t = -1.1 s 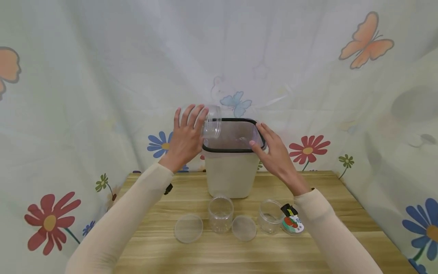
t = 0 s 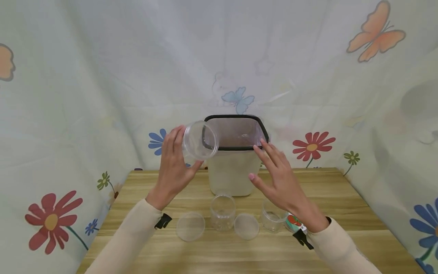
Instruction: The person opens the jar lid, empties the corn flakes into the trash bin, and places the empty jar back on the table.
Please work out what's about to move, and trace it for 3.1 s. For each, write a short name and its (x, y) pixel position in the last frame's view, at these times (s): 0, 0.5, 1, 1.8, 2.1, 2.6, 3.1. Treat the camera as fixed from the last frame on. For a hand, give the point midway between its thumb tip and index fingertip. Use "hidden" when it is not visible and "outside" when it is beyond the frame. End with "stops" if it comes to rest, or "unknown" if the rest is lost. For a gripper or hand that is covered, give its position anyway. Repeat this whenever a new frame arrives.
clear plastic jar: (198, 141) (190, 160) (185, 177) (184, 191) (187, 192) (187, 194) (188, 197)
left hand: (199, 145) (192, 160) (187, 177) (186, 189) (187, 190) (187, 192) (189, 196)
right hand: (254, 162) (257, 172) (255, 183) (256, 193) stops

